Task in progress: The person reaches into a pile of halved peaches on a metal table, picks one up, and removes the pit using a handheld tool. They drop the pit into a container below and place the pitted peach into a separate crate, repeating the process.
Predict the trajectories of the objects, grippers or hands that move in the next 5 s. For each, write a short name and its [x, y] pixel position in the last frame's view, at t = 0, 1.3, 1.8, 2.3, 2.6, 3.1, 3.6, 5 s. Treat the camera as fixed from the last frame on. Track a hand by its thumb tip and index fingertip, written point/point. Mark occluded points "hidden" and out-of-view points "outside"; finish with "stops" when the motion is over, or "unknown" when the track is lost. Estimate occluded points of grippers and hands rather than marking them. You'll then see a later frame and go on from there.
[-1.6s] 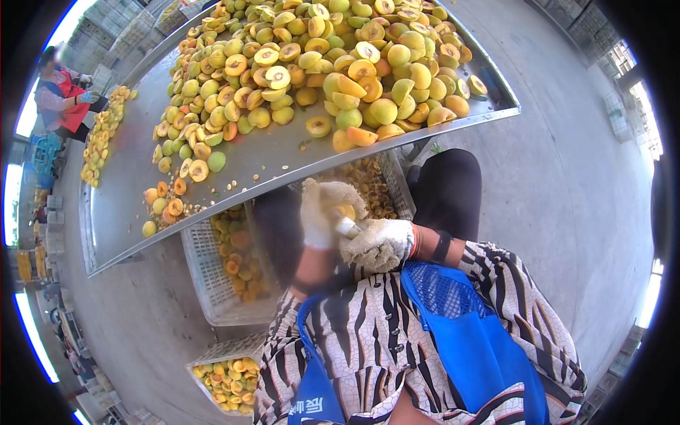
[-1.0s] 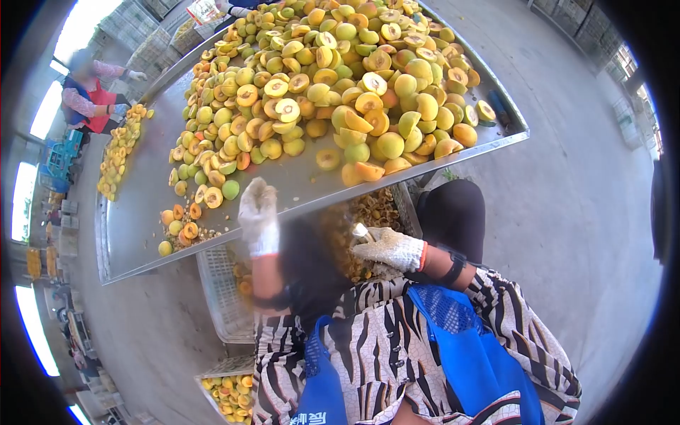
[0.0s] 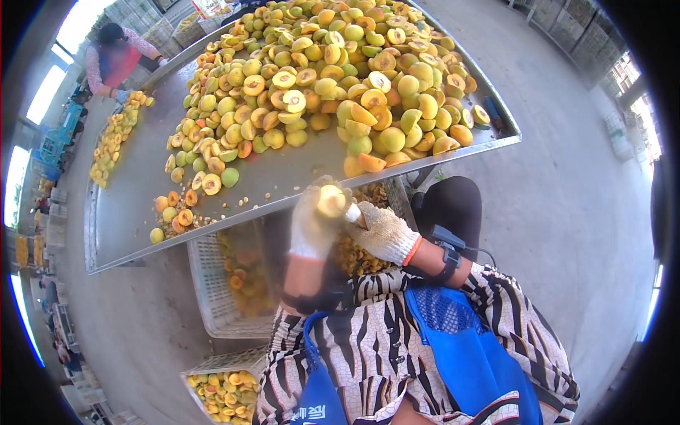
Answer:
metal pitting tool: [354, 215] [361, 229] [365, 233] [355, 245] [347, 254] [362, 233] [373, 229] [351, 246]
yellow peach half: [330, 201] [355, 211] [357, 214] [345, 227] [318, 220] hidden hidden hidden
orange peach half: [371, 163] [371, 163] [371, 163] [371, 163] [371, 163] [371, 163] [352, 164] [342, 231]
left hand: [319, 188]/[333, 182] [336, 192]/[351, 195] [339, 194]/[355, 200] [333, 208]/[346, 209] [297, 197]/[311, 199] [280, 191]/[265, 183] [353, 159]/[340, 149] [327, 207]/[344, 214]
right hand: [347, 231]/[355, 214] [361, 241]/[356, 233] [369, 259]/[359, 260] [355, 263]/[361, 269] [351, 264]/[351, 256] [365, 237]/[370, 239] [377, 238]/[379, 240] [349, 264]/[345, 258]

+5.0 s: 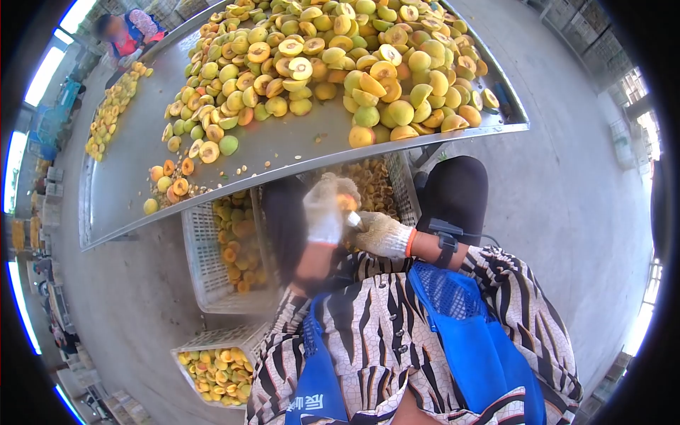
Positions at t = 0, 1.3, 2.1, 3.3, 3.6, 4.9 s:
metal pitting tool: [354, 219] [367, 205] [376, 186] [362, 200] [363, 198] [359, 204]
yellow-orange peach half: [361, 137] [361, 137] [322, 160] [352, 176] [355, 173] [352, 183]
left hand: [331, 175]/[349, 183] [230, 182]/[216, 178] [296, 148]/[322, 138] [338, 166]/[344, 161] [347, 165]/[349, 159] [331, 159]/[348, 165]
right hand: [350, 237]/[347, 231] [373, 215]/[375, 222] [370, 197]/[378, 190] [351, 215]/[348, 203] [355, 214]/[348, 205] [353, 225]/[346, 219]

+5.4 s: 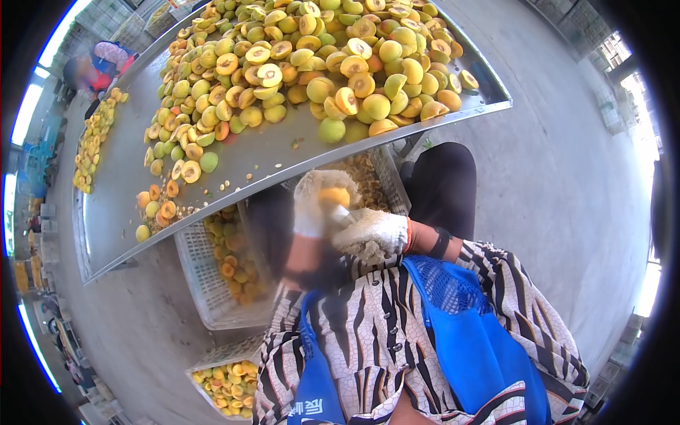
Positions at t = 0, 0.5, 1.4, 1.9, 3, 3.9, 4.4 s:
metal pitting tool: [341, 215] [338, 214] [344, 205] [345, 211] [327, 198] [339, 212] [340, 213]
yellow-orange peach half: [335, 198] [328, 192] [265, 215] hidden hidden hidden hidden
green peach half: [331, 131] [331, 131] [331, 131] [331, 131] [306, 189] [328, 195] [329, 200]
left hand: [318, 176]/[336, 182] [300, 172]/[319, 173] [234, 200]/[249, 196] [323, 140]/[296, 120] [285, 179]/[301, 169] [311, 177]/[323, 179] [310, 183]/[320, 182]
right hand: [350, 247]/[342, 245] [340, 229]/[335, 223] [339, 214]/[342, 206] [345, 218]/[349, 221] [331, 213]/[329, 204] [340, 228]/[335, 221] [347, 231]/[341, 222]

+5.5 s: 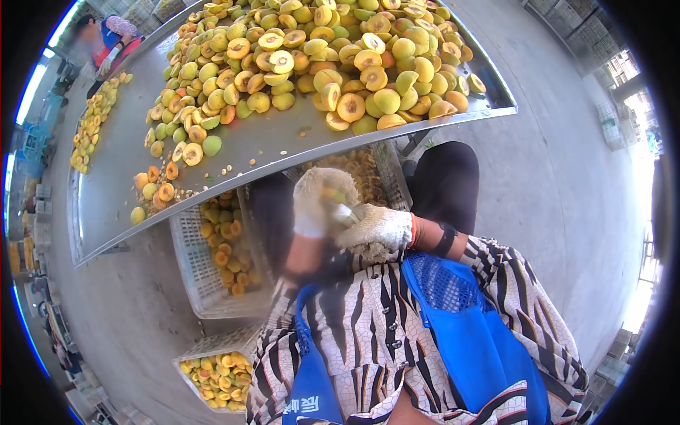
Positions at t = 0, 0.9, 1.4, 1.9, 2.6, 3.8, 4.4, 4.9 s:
metal pitting tool: [343, 214] [349, 199] [355, 195] [335, 185] [341, 206] [352, 183] [364, 183] [340, 185]
yellow peach half: [337, 121] [337, 121] [310, 123] [311, 173] [329, 188] hidden hidden hidden
yellow peach half: [330, 97] [330, 97] [330, 97] [330, 97] [330, 97] [330, 97] [306, 113] [318, 174]
left hand: [318, 177]/[334, 181] [279, 135]/[258, 129] [316, 118]/[307, 111] [288, 157]/[305, 152] [306, 164]/[329, 173] [216, 169]/[197, 164] [308, 105]/[301, 99] [295, 154]/[313, 147]
right hand: [347, 244]/[349, 247] [359, 208]/[353, 211] [358, 204]/[355, 205] [338, 198]/[336, 191] [337, 226]/[336, 227] [352, 194]/[352, 193] [365, 193]/[367, 181] [350, 200]/[346, 192]

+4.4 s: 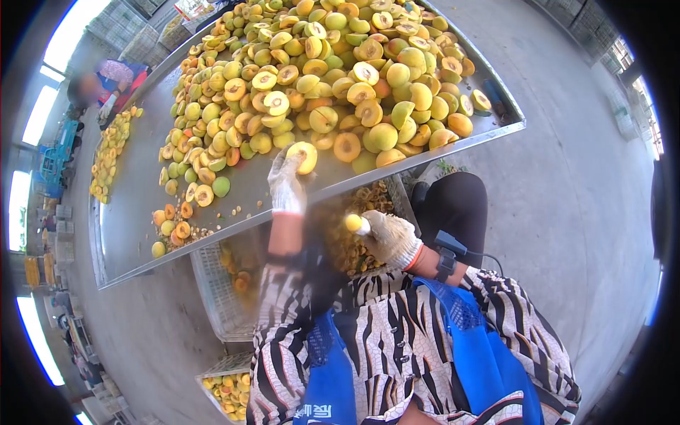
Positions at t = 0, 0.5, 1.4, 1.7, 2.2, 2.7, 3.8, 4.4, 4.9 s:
metal pitting tool: [362, 226] [337, 232] [355, 225] [345, 241] [348, 245] [349, 254] [356, 235] [361, 233] [350, 228]
yellow peach half: [302, 158] [317, 219] [326, 227] [329, 226] [335, 225] [339, 232] hidden hidden hidden
yellow peach half: [324, 140] [324, 140] [324, 140] [324, 140] [324, 140] [324, 140] [324, 140] [318, 143] [274, 202]
left hand: [300, 154]/[296, 146] [291, 205]/[308, 197] [308, 217]/[320, 211] [318, 222]/[325, 207] [330, 229]/[334, 207] [319, 214]/[339, 217] [221, 236]/[204, 233] [322, 141]/[314, 134] [253, 193]/[274, 186]
right hand: [363, 237]/[365, 223] [346, 247]/[344, 238] [349, 239]/[355, 226] [346, 259]/[344, 244] [341, 267]/[334, 265] [346, 280]/[345, 276] [357, 248]/[357, 246] [357, 239]/[355, 242] [340, 242]/[346, 238]

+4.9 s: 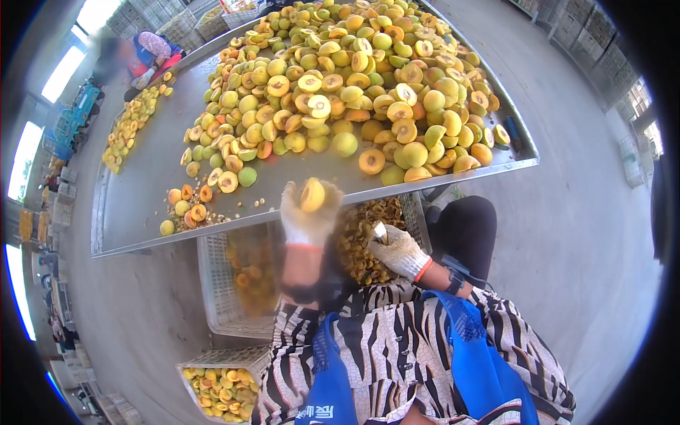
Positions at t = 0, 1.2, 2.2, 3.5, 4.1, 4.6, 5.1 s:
metal pitting tool: [379, 231] [372, 249] [376, 247] [397, 189] [355, 214] [352, 219] [376, 179]
yellow peach half: [311, 195] [364, 232] [362, 233] hidden hidden hidden hidden
split yellow-green peach: [344, 145] [344, 145] [344, 145] [375, 195] [347, 213] [346, 215] [323, 202]
left hand: [291, 183]/[314, 180] [346, 205]/[359, 214] [346, 203]/[363, 213] [375, 211]/[370, 175] [324, 205]/[340, 203] [323, 204]/[343, 202] [299, 195]/[315, 190]
right hand: [368, 243]/[373, 240] [367, 267]/[366, 262] [377, 246]/[371, 259] [381, 200]/[385, 189] [333, 232]/[340, 211] [337, 234]/[342, 210] [349, 188]/[354, 183]

